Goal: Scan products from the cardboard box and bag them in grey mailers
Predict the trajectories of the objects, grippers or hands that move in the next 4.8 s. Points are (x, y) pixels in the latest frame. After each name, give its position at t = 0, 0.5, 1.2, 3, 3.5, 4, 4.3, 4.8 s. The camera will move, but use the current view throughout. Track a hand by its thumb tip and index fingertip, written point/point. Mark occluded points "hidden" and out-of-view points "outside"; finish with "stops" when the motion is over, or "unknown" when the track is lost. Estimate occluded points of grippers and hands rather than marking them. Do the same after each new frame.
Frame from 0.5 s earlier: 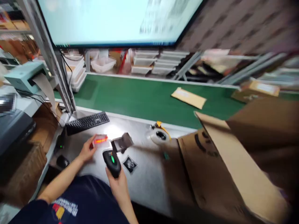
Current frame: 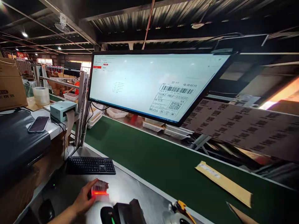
torn white barcode label: (100, 190) (90, 179) (81, 172) (68, 186) (76, 175) (84, 164) (94, 156) (99, 154)
black handheld barcode scanner: outside (103, 220) outside (96, 221) stops
left hand: (97, 199)/(99, 180) (87, 184)/(87, 167) (76, 177)/(77, 161) (70, 175)/(69, 169) unknown

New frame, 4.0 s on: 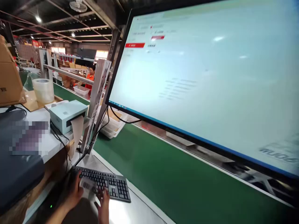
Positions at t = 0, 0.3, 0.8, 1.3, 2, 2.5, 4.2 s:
torn white barcode label: (88, 188) (103, 189) (114, 206) (116, 210) (106, 183) (109, 177) (132, 176)
left hand: (86, 187)/(85, 168) (95, 186)/(91, 167) (100, 202)/(104, 201) (105, 213)/(107, 193) (100, 185)/(97, 172) (101, 184)/(100, 173) (122, 178)/(118, 160)
right hand: (105, 189)/(102, 186) (109, 192)/(116, 185) (123, 216)/outside outside (114, 205)/(113, 201) (115, 193)/(114, 187) (116, 208)/(114, 204)

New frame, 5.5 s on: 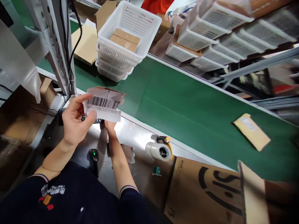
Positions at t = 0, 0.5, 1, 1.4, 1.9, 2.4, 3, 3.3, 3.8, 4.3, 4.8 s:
torn white barcode label: (104, 105) (106, 104) (97, 111) (98, 118) (98, 112) (97, 110) (96, 104) (97, 103) (92, 104) (87, 108) (89, 108)
left hand: (97, 110)/(90, 96) (98, 111)/(92, 96) (90, 116)/(79, 99) (92, 124)/(78, 105) (96, 120)/(82, 101) (95, 117)/(81, 99) (95, 111)/(82, 95) (95, 111)/(82, 94) (91, 109)/(79, 94) (86, 113)/(74, 99) (87, 114)/(75, 99)

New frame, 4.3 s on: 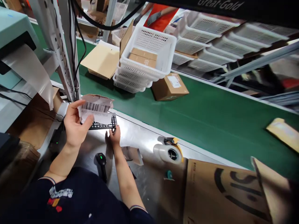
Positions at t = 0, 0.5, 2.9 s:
torn white barcode label: (96, 110) (97, 109) (36, 178)
left hand: (95, 114)/(85, 102) (96, 115)/(85, 102) (29, 183)/(26, 169)
right hand: (110, 130)/(114, 125) (109, 128)/(112, 124) (85, 141)/(87, 136)

